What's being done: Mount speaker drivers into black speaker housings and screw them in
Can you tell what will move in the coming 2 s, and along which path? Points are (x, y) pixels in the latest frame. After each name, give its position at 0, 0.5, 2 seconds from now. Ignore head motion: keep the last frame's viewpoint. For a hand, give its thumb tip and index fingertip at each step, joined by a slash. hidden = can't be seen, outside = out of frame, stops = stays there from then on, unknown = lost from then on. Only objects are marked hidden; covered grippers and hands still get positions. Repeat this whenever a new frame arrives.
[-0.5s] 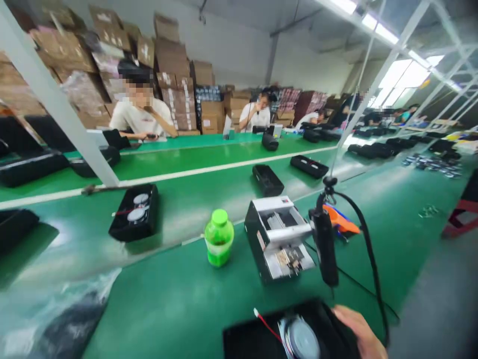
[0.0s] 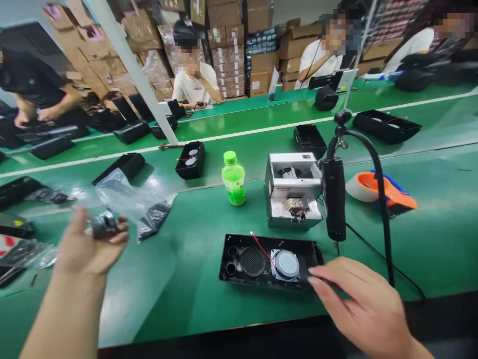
round silver speaker driver with red and black wire: (105, 224) (240, 263) (254, 262)
left hand: (105, 209)/(122, 220) (247, 279)/(249, 251) (245, 272)/(256, 252)
right hand: (312, 278)/(312, 275) (273, 256)/(280, 261) (292, 261)/(290, 266)

